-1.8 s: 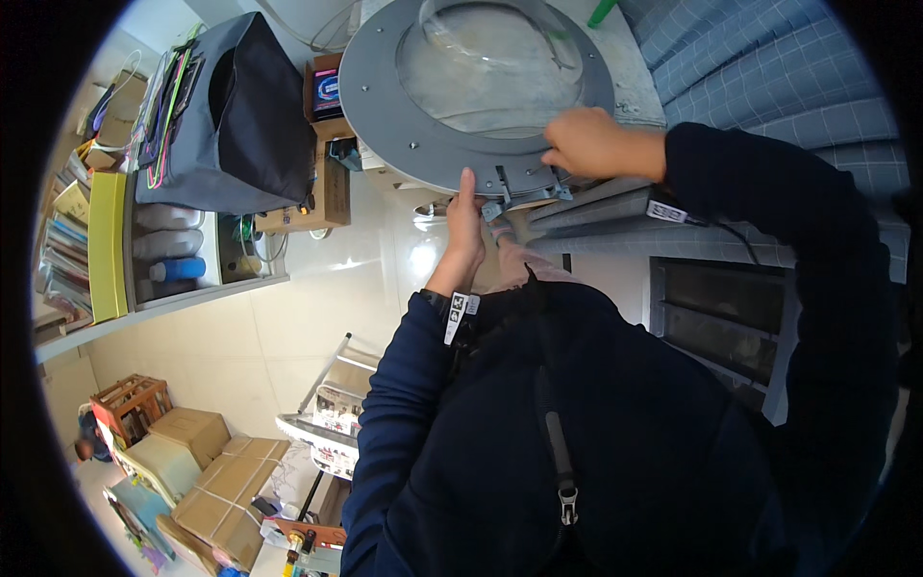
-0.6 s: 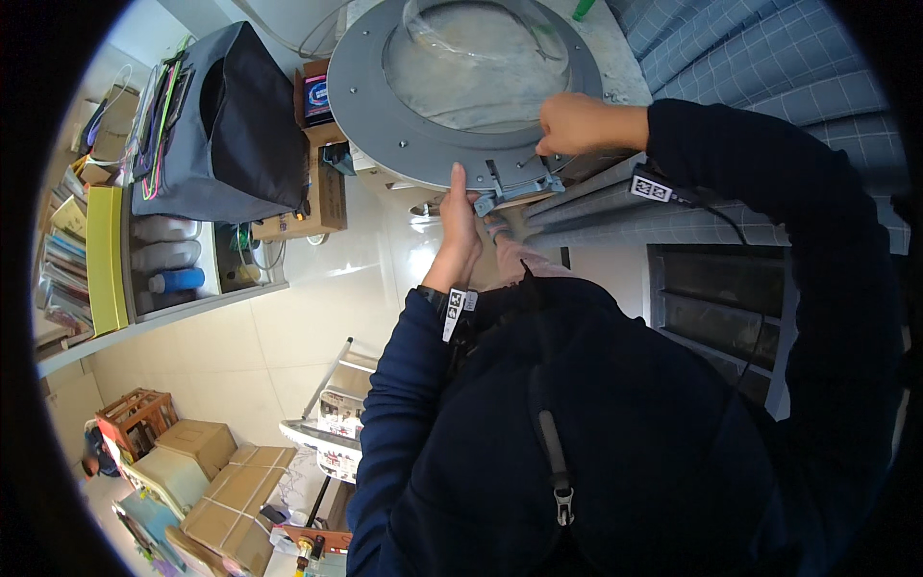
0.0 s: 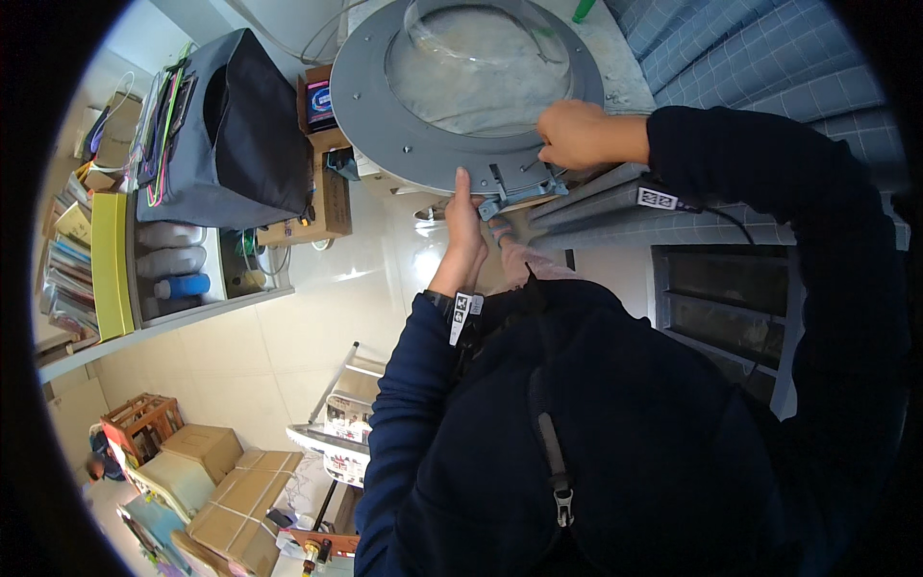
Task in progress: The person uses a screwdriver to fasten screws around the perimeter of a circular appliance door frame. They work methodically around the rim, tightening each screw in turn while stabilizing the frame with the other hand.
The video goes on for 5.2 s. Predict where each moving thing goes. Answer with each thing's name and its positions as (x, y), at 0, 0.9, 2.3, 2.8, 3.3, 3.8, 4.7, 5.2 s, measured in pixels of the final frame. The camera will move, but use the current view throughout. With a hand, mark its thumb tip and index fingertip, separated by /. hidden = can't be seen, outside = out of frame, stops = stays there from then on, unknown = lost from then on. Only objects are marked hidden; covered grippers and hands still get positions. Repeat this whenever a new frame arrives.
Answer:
black-handled screwdriver: (545, 154) (545, 156) (550, 154) (553, 107) (573, 166) (559, 155) (556, 152) (589, 145)
left hand: (461, 169)/(483, 181) (458, 170)/(481, 180) (459, 168)/(484, 184) (520, 202)/(522, 210) (515, 181)/(505, 183) (515, 183)/(507, 186) (510, 179)/(515, 179) (522, 194)/(526, 197)
right hand: (547, 152)/(557, 143) (548, 167)/(542, 145) (542, 153)/(558, 158) (552, 118)/(572, 112) (556, 174)/(560, 187) (537, 173)/(546, 181) (540, 169)/(543, 183) (596, 155)/(597, 143)

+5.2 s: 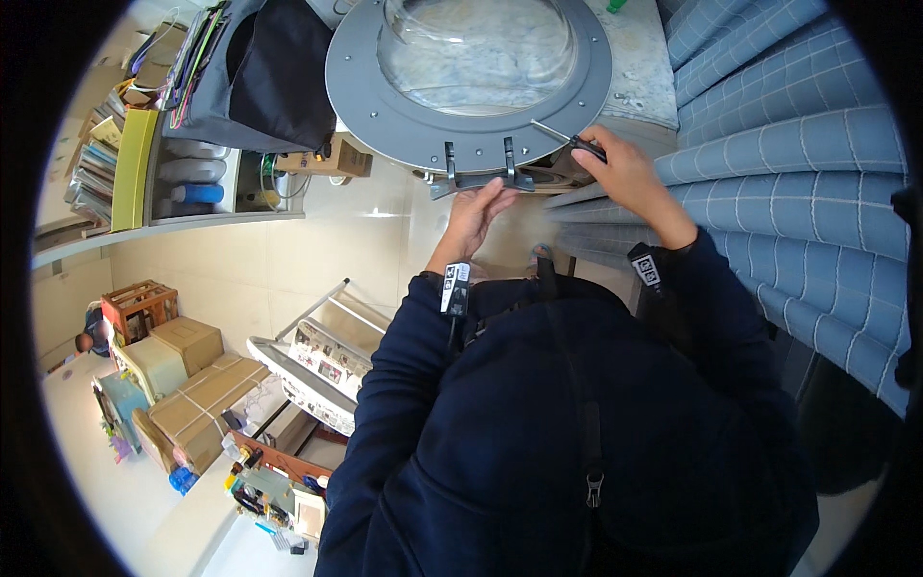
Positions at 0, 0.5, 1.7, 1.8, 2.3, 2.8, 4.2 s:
black-handled screwdriver: (574, 141) (557, 139) (547, 137) stops
left hand: (497, 177)/(505, 182) (514, 163)/(528, 171) (517, 158)/(523, 162) (516, 158)/(523, 161) (516, 156)/(524, 160) (515, 157)/(521, 159) (492, 180)/(500, 181)
right hand: (577, 153)/(586, 141) (579, 140)/(575, 131) (561, 129)/(542, 112) (569, 128)/(552, 113) (558, 136)/(550, 121) (556, 139)/(553, 122) (558, 124)/(548, 112)

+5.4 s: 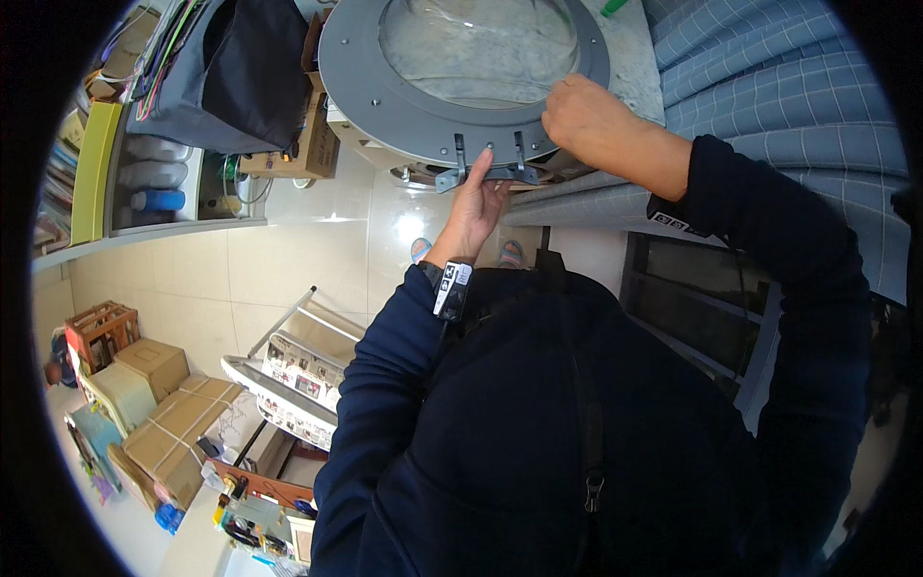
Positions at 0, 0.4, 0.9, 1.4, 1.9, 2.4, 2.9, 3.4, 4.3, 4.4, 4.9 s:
right hand: (573, 132)/(561, 126) (555, 127)/(553, 119) (547, 128)/(554, 121) (554, 143)/(556, 132) (556, 141)/(563, 132) (565, 139)/(568, 129) (564, 139)/(575, 128) (567, 136)/(579, 125) (561, 139)/(566, 131) stops

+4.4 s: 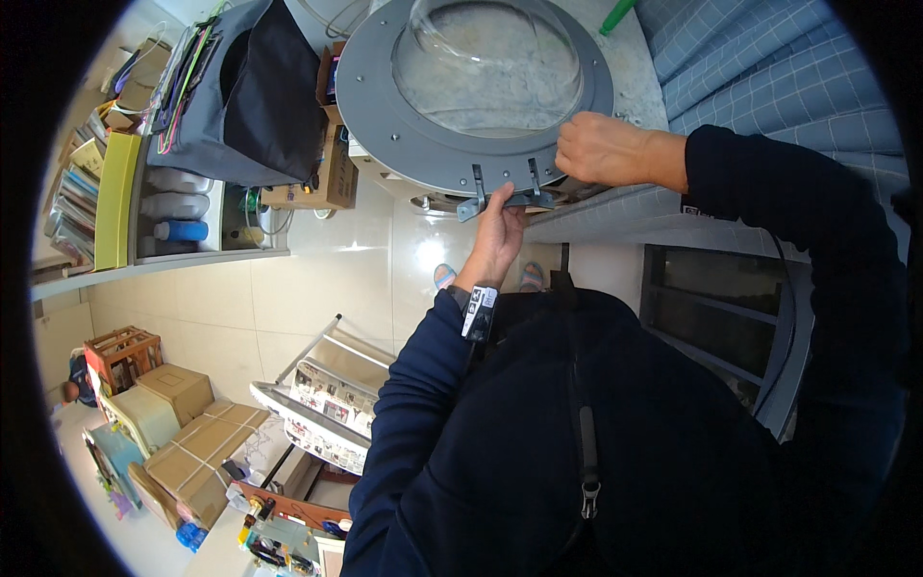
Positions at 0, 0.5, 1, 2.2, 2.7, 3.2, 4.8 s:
black-handled screwdriver: (558, 163) (563, 163) (567, 161) (520, 164) (516, 168) (525, 160) (474, 173)
left hand: (508, 186)/(507, 180) (508, 185)/(507, 177) (509, 184)/(508, 179) (512, 183)/(510, 180) (514, 185)/(514, 179) (514, 189)/(518, 185) (437, 165)/(453, 175)
right hand: (575, 169)/(578, 157) (573, 167)/(575, 151) (572, 169)/(584, 155) (539, 165)/(540, 160) (543, 167)/(540, 163) (535, 168)/(542, 149) (493, 169)/(492, 161)

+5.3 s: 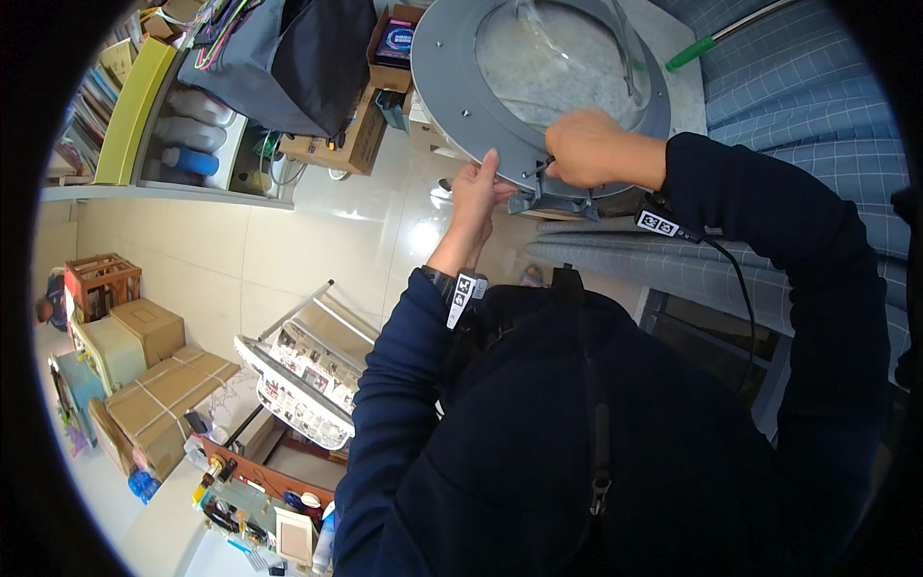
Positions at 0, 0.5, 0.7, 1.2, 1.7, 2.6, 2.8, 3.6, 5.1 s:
black-handled screwdriver: (547, 164) (540, 164) (537, 164) (530, 164) (541, 162) (544, 163) (544, 164) (501, 103) (499, 98)
left hand: (491, 151)/(502, 167) (493, 151)/(503, 167) (493, 151)/(504, 165) (501, 152)/(504, 162) (511, 161)/(510, 163) (517, 163)/(512, 157) (509, 155)/(505, 156) (469, 120)/(466, 134) (483, 119)/(462, 127)
right hand: (558, 170)/(569, 163) (547, 174)/(548, 167) (556, 174)/(558, 166) (548, 167)/(554, 158) (548, 164)/(569, 155) (557, 167)/(562, 154) (561, 163)/(564, 156) (521, 108)/(513, 96) (522, 100)/(516, 94)

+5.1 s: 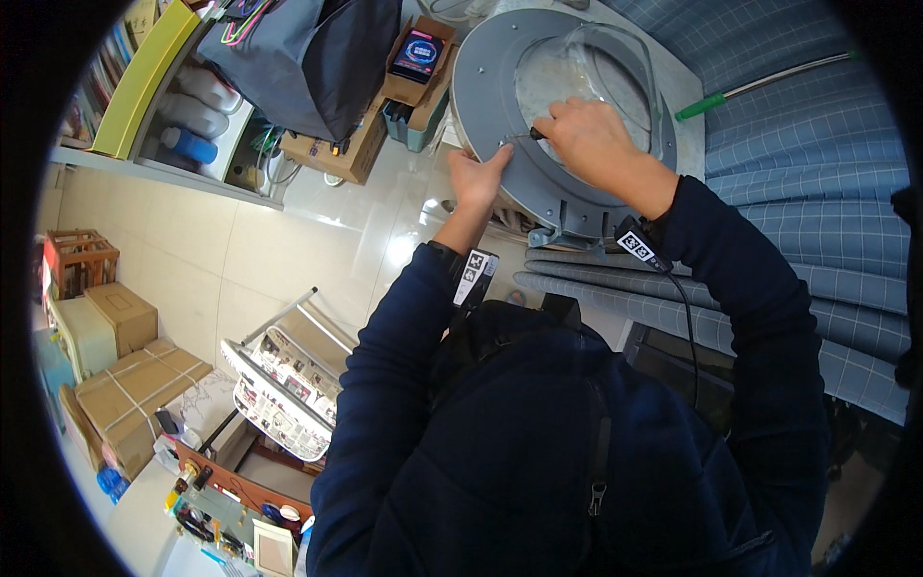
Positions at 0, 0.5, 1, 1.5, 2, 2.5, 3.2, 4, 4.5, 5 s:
left hand: (504, 148)/(480, 152) (509, 147)/(477, 151) (507, 147)/(476, 151) (500, 152)/(465, 135) (503, 149)/(497, 143) stops
right hand: (556, 140)/(551, 133) (554, 138)/(547, 136) (558, 136)/(551, 133) (558, 137)/(550, 136) (558, 137)/(549, 135) (553, 137)/(548, 135) (552, 136)/(547, 133) (552, 133)/(544, 128) (534, 134)/(531, 130) (520, 126)/(523, 115)

